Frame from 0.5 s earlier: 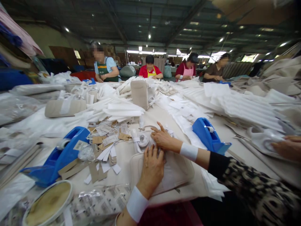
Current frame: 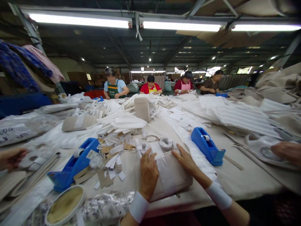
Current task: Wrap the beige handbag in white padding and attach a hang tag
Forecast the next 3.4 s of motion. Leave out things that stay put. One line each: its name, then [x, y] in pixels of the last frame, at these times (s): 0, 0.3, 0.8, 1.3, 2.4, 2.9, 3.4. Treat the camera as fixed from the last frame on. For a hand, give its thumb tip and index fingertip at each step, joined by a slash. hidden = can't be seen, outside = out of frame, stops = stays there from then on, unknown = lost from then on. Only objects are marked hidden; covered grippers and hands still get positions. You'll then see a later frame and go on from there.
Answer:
beige handbag: [163, 169] [158, 171] [158, 180] [157, 179] [159, 171] [153, 157] hidden
left hand: [154, 161]/[157, 154] [147, 163]/[141, 154] [164, 150]/[170, 142] [186, 156]/[191, 150] [186, 162]/[182, 161] unknown
right hand: [174, 151]/[177, 143] [175, 153]/[176, 146] [186, 169]/[184, 159] [181, 166]/[187, 153] unknown

